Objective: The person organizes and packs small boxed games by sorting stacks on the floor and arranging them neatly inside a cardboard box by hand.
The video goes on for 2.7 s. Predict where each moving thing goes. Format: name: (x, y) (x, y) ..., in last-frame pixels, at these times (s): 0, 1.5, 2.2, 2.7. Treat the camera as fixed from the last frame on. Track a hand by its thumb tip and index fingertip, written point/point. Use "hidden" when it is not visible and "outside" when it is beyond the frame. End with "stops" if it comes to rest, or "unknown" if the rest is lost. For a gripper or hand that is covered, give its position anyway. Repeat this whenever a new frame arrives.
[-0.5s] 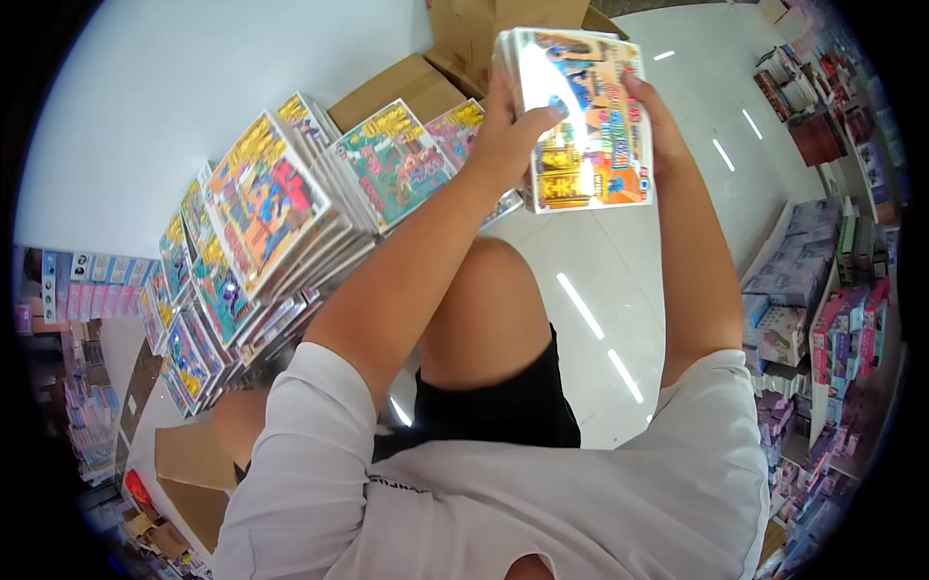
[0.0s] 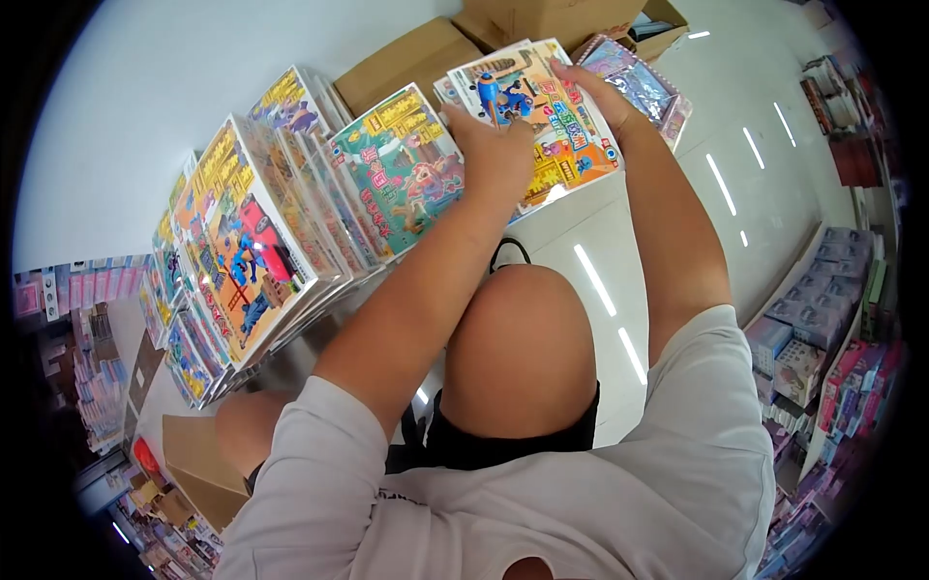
stack of colorful game boxes: (534, 123) (316, 139) (405, 143) (288, 340)
left hand: (522, 119)/(450, 111) (289, 284)/(245, 215) (215, 493)/(200, 477) (301, 510)/(295, 504)
right hand: (551, 69)/(530, 94) (361, 161)/(363, 108) (456, 180)/(434, 121) (170, 302)/(158, 256)

